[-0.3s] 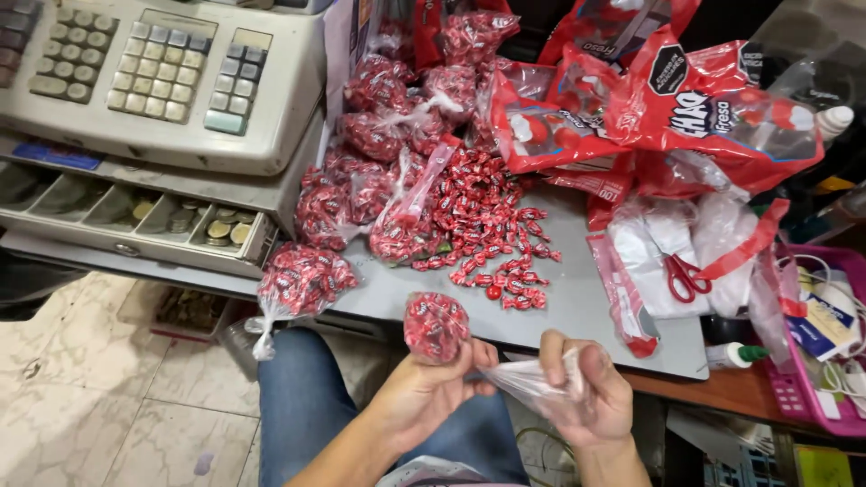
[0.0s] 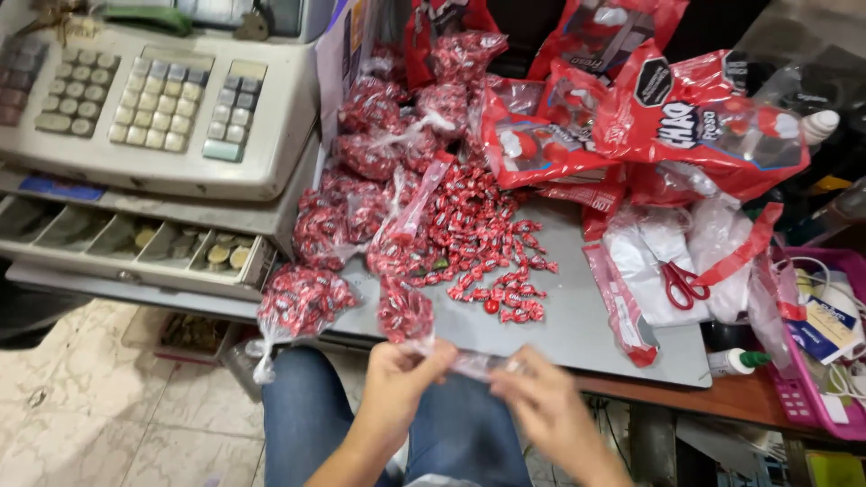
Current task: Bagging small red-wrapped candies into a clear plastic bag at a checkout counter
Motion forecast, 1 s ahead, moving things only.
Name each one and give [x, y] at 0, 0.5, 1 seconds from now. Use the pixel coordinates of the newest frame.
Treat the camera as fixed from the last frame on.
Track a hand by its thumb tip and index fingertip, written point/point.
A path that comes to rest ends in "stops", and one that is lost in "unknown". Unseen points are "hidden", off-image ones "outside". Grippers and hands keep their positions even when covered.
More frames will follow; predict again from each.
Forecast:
small clear bag of red candies: [405, 313] [463, 428] [459, 412]
left hand: [451, 351]/[459, 357] [467, 392]/[479, 375] [465, 380]/[475, 368]
right hand: [499, 388]/[488, 379] [495, 378]/[486, 380] [471, 393]/[487, 370]

